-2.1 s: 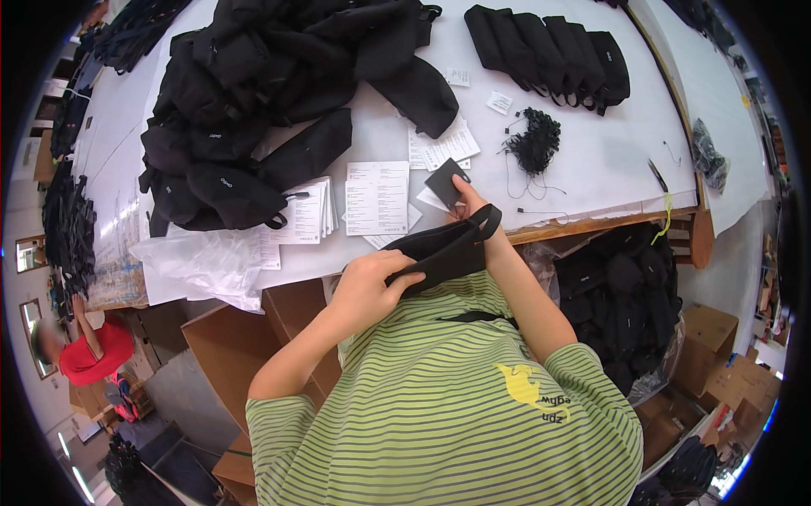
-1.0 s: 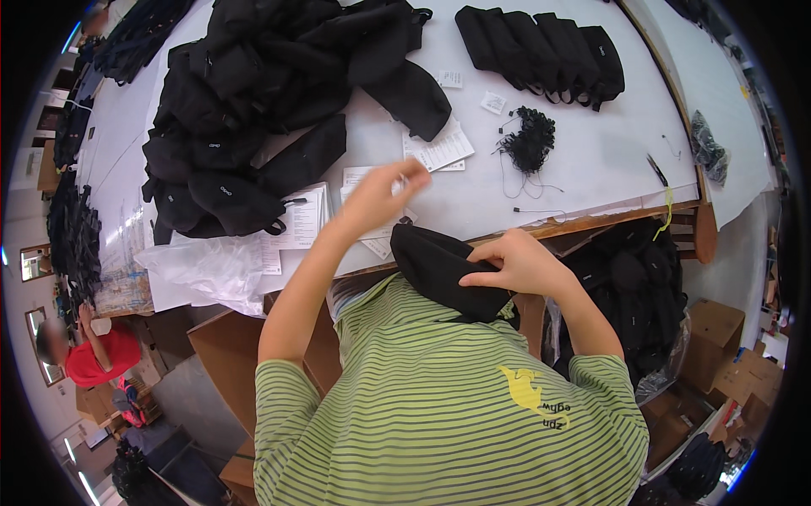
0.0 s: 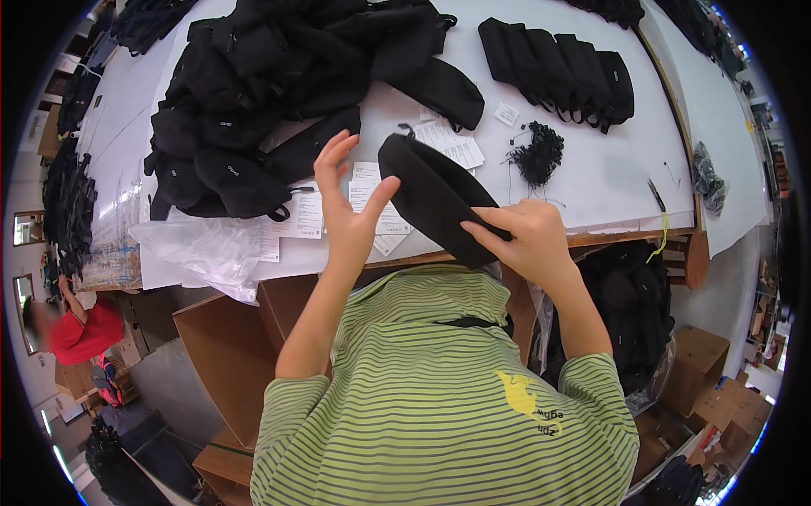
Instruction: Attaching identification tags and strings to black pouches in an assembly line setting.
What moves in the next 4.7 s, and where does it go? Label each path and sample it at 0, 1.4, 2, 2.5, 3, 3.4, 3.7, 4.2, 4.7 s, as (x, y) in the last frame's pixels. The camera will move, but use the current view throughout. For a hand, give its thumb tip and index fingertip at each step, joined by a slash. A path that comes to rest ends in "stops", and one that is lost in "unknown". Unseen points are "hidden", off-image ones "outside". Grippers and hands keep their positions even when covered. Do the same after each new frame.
black zip pouch: (437, 199) (388, 189) (392, 168) (426, 190) (567, 89) (609, 73) (616, 89) stops
black and white hang tags: hidden hidden hidden hidden hidden hidden hidden (315, 206) (360, 208)
black tag string: hidden hidden hidden hidden hidden hidden hidden (543, 200) (542, 160)
left hand: (412, 192)/(385, 154) (366, 165)/(390, 164) (340, 172)/(368, 153) (389, 219)/(380, 184) (349, 189)/(337, 167) (352, 213)/(317, 182) (376, 202)/(342, 178) (367, 197)/(352, 172) (364, 196)/(358, 182)
right hand: (470, 227)/(476, 214) (437, 257)/(443, 243) (450, 233)/(466, 192) (477, 211)/(478, 192) (598, 121)/(596, 118) (623, 84)/(621, 99) (632, 99)/(649, 106) (559, 209)/(566, 206) (571, 132)/(575, 125)

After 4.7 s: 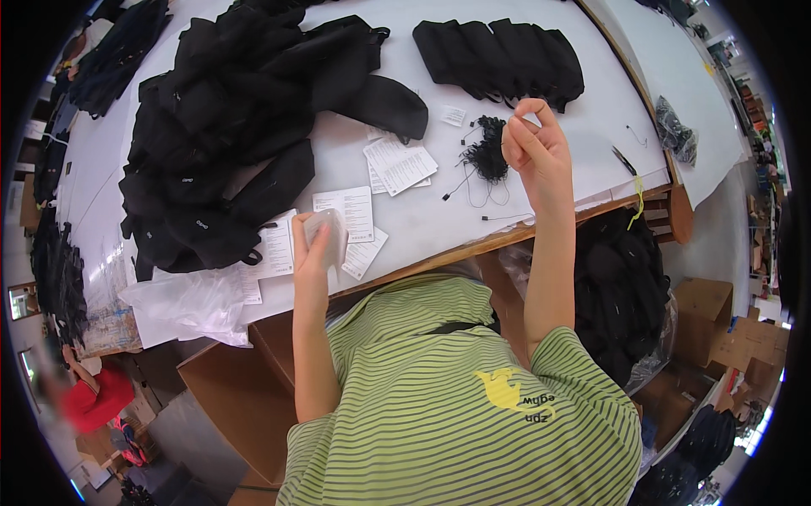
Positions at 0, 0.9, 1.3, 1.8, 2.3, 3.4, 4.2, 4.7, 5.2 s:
black zip pouch: (210, 235) (210, 235) (210, 235) (210, 235) (210, 235) (409, 207) (398, 229) (386, 227) (387, 224)
black and white hang tags: (324, 239) (367, 252) (370, 259) (392, 277) (371, 264) (406, 266) (384, 281) (367, 293) (376, 293)
black tag string: (488, 157) (393, 226) (396, 234) (382, 250) (382, 255) hidden hidden (369, 270) (385, 257)
left hand: (325, 227)/(318, 214) (380, 244)/(374, 232) (373, 251)/(381, 241) (371, 249)/(373, 251) (272, 255)/(255, 254) (375, 238)/(371, 224) (356, 282)/(354, 272) (346, 280)/(348, 278) (377, 265)/(374, 262)
right hand: (511, 122)/(515, 114) (394, 233)/(397, 207) (396, 236)/(402, 228) (388, 252)/(396, 251) (382, 262)/(388, 258) (396, 248)/(392, 239) (375, 287)/(374, 277) (395, 261)/(389, 251) (395, 239)/(383, 237)

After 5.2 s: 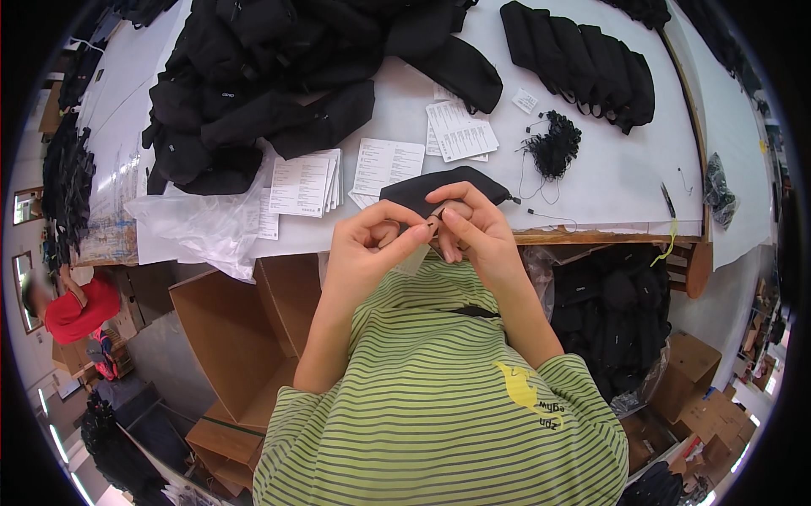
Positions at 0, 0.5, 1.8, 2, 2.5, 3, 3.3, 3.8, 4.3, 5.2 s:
black zip pouch: (437, 190) (438, 190) (438, 190) (437, 189) (440, 206) (479, 221) (488, 194) (509, 188) (506, 195) (433, 208)
black and white hang tags: (413, 259) (434, 255) (438, 253) (438, 253) (427, 247) (491, 261) (544, 243) (537, 246) (542, 243) (580, 227)
black tag string: (432, 224) (433, 228) (435, 222) (434, 225) (459, 219) (521, 242) (571, 233) (577, 228) (579, 227) (538, 198)
left hand: (422, 230)/(419, 226) (425, 230)/(419, 229) (425, 230)/(418, 231) (426, 231)/(417, 233) (421, 182)/(446, 179) (437, 228)/(489, 232) (455, 195)/(470, 180) (481, 181)/(490, 170) (484, 204)/(491, 191) (412, 207)/(405, 187)
right hand: (448, 208)/(434, 202) (443, 209)/(451, 223) (443, 209)/(450, 222) (437, 215)/(446, 223) (476, 195)/(481, 216) (552, 223)/(545, 236) (614, 224)/(598, 232) (613, 215)/(600, 225) (610, 209)/(602, 225) (560, 241)/(568, 189)

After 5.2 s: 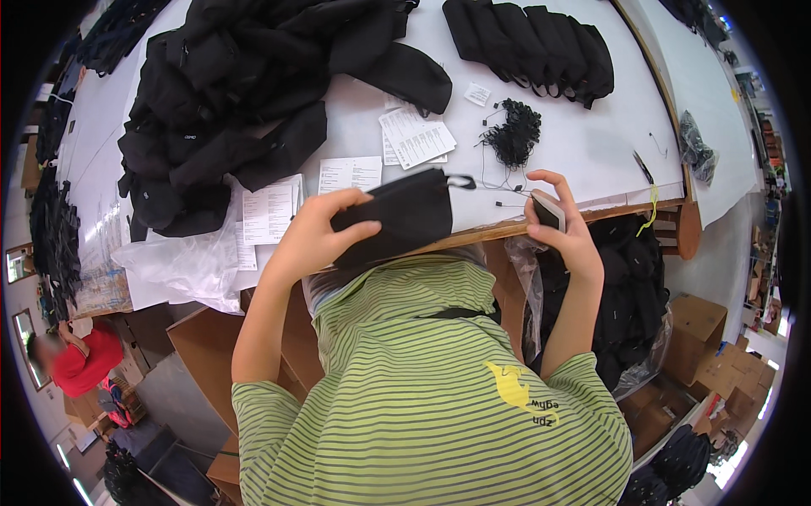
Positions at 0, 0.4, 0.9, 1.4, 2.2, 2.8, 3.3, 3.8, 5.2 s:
black zip pouch: (395, 218) (412, 281) (421, 311) (420, 264) (428, 269) (439, 192) (438, 177) (377, 183) (406, 222)
black and white hang tags: (547, 211) (565, 174) (491, 177) (497, 169) hidden hidden hidden hidden hidden
black tag string: (499, 190) (512, 217) (497, 245) (491, 222) hidden hidden hidden hidden hidden
left hand: (373, 220)/(364, 201) (396, 293)/(390, 278) (404, 321)/(396, 306) (404, 291)/(400, 269) (409, 146)/(404, 140) (389, 110)/(376, 100) (419, 178)/(385, 128) (375, 192)/(382, 171) (414, 218)/(409, 195)
right hand: (529, 230)/(529, 175) (568, 171)/(567, 169) (509, 165)/(488, 186) (498, 159)/(493, 195) (461, 292)/(464, 277) (468, 219)/(471, 203) (472, 212)/(474, 198) (425, 230)/(425, 200) (449, 169)/(454, 164)

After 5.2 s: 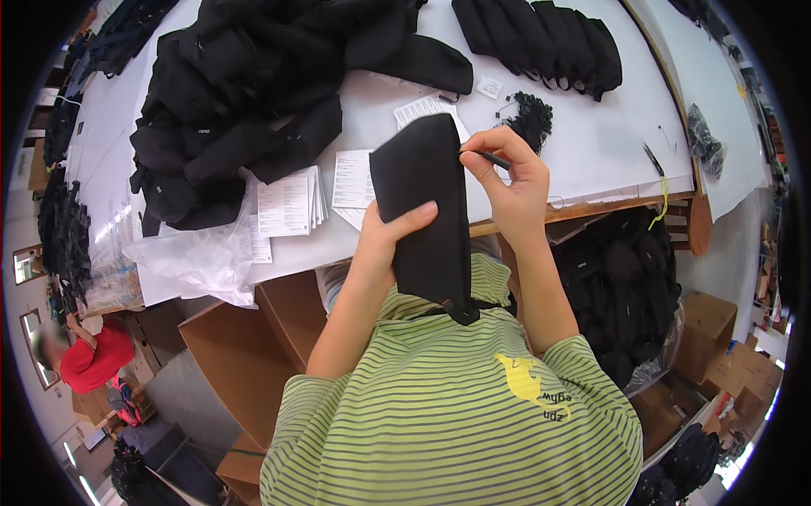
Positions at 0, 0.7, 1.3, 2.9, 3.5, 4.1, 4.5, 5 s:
black zip pouch: (424, 209) (349, 193) (383, 175) (648, 51) (615, 67) (605, 52) (588, 47) (563, 28)
row of stacked black pouches: (536, 42) (536, 42) (536, 42) (536, 42) (536, 42) (536, 42) (528, 35) (516, 23)
left hand: (432, 205)/(427, 184) (334, 176)/(346, 165) (361, 186)/(372, 163) (374, 209)/(381, 207) (388, 210)/(394, 209) (396, 206)/(402, 205) (460, 96)/(463, 91) (497, 24)/(459, 14)
right hand: (467, 156)/(472, 151) (412, 250)/(416, 244) (434, 210)/(434, 175) (662, 79)/(655, 71) (626, 77)/(619, 79) (607, 72)/(596, 70) (598, 71)/(597, 71) (576, 41)/(563, 43)

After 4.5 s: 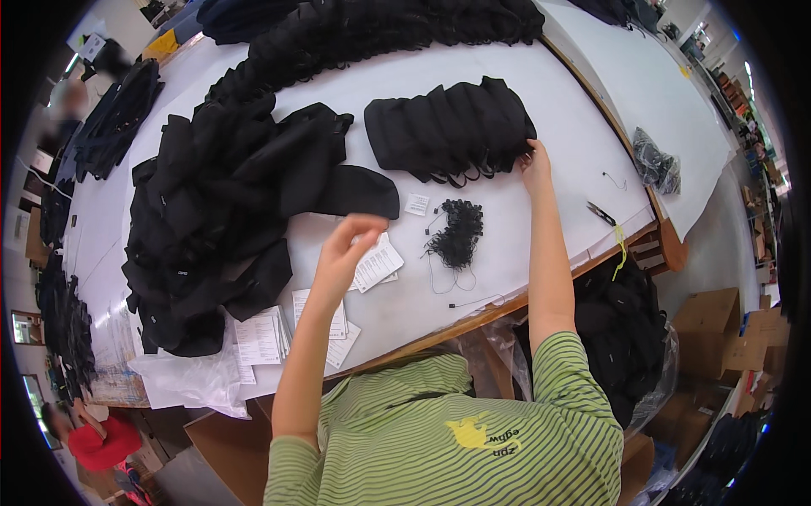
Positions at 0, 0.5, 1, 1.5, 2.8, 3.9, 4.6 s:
black zip pouch: (514, 115) (481, 110) hidden hidden hidden hidden hidden
row of stacked black pouches: (450, 129) (433, 125) (230, 28) (254, 65) hidden hidden hidden
black tag string: hidden hidden hidden hidden hidden (428, 229) (356, 344)
white printed hang tag: hidden hidden hidden hidden (235, 347) (255, 340) (280, 363)
left hand: (377, 234)/(382, 225) (418, 127)/(385, 122) (195, 44)/(179, 48) (216, 79)/(209, 86) (223, 294)/(226, 278) (266, 340)/(232, 332) (284, 353)/(272, 332)
right hand: (527, 139)/(528, 136) (494, 122)/(486, 124) (256, 0)/outside (265, 38)/(288, 19) (418, 221)/(421, 218) (459, 207)/(456, 209) (347, 350)/(347, 348)

